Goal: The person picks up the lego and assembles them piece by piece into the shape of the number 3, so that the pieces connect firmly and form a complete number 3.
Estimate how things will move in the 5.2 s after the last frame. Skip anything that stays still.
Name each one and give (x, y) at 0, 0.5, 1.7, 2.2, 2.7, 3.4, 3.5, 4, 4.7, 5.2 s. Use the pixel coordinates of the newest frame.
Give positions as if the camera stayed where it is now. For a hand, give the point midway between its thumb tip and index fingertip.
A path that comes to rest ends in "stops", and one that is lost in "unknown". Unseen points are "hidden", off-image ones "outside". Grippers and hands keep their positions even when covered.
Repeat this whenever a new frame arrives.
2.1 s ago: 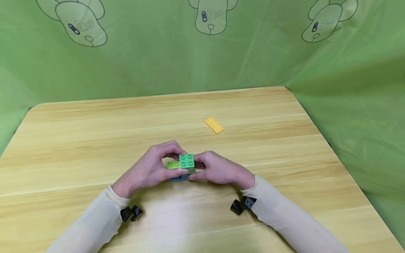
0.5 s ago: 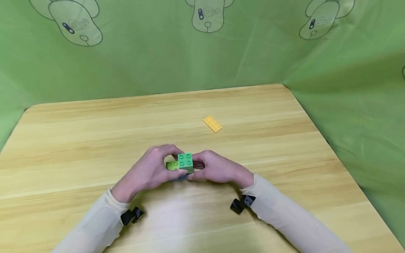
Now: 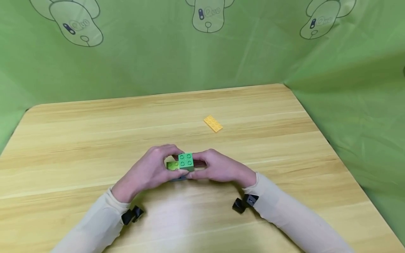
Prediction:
left hand: (197, 167) (198, 167) (198, 129) (198, 123) (205, 118) (212, 115) (214, 115) (219, 120) (221, 124) (217, 123)

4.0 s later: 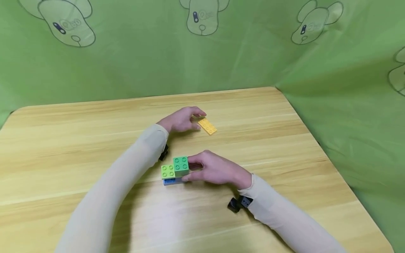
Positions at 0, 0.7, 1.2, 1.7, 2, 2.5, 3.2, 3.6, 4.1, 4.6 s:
yellow flat lego plate: (207, 126) (208, 127) (206, 125) (201, 121) (196, 122) (192, 122) (182, 127) (175, 127) (165, 127) (159, 132)
left hand: (213, 122) (215, 126) (212, 124) (207, 121) (202, 121) (197, 124) (189, 128) (180, 128) (171, 129) (164, 134)

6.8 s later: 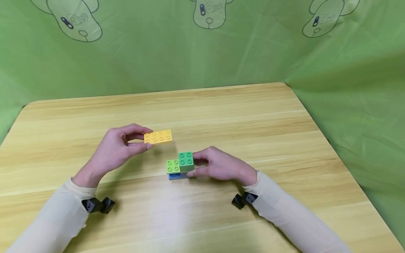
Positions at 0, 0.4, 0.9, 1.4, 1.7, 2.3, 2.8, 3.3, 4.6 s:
yellow flat lego plate: (158, 137) (158, 140) (164, 147) (168, 152) (168, 152) (174, 155) (176, 156) stops
left hand: (163, 140) (163, 143) (168, 150) (172, 154) (173, 154) (178, 158) (180, 159) stops

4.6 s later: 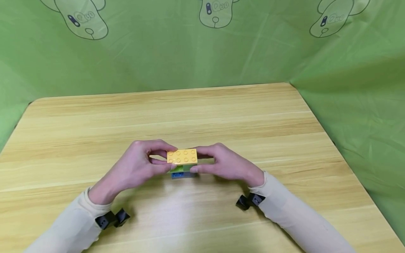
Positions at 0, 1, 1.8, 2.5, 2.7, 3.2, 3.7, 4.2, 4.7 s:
yellow flat lego plate: (182, 157) (182, 158) (183, 158) (183, 158) (183, 158) (183, 157) (182, 157) (183, 144) (181, 129)
green square lego brick: (188, 167) (188, 167) (188, 167) (188, 167) (188, 167) (188, 167) (190, 168) (189, 157) (188, 142)
blue and lime lego stack: (182, 173) (182, 173) (182, 173) (182, 173) (182, 173) (183, 173) (183, 172) (181, 167) (182, 161)
left hand: (186, 160) (186, 160) (185, 159) (182, 164) (183, 165) (184, 166) (183, 166) (181, 157) (180, 147)
right hand: (197, 162) (198, 159) (198, 159) (198, 159) (198, 159) (198, 158) (198, 157) (199, 145) (199, 127)

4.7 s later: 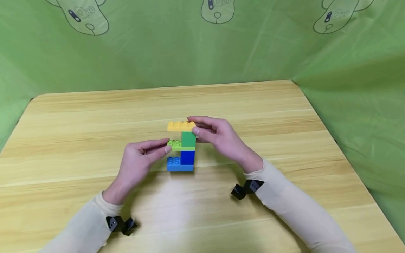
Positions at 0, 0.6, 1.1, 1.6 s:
yellow flat lego plate: (182, 126) (180, 116) stops
green square lego brick: (189, 139) (187, 127) stops
blue and lime lego stack: (182, 158) (183, 148) (185, 143) (185, 144)
left hand: (180, 145) (182, 135) (185, 132) (185, 132)
right hand: (200, 125) (200, 114) stops

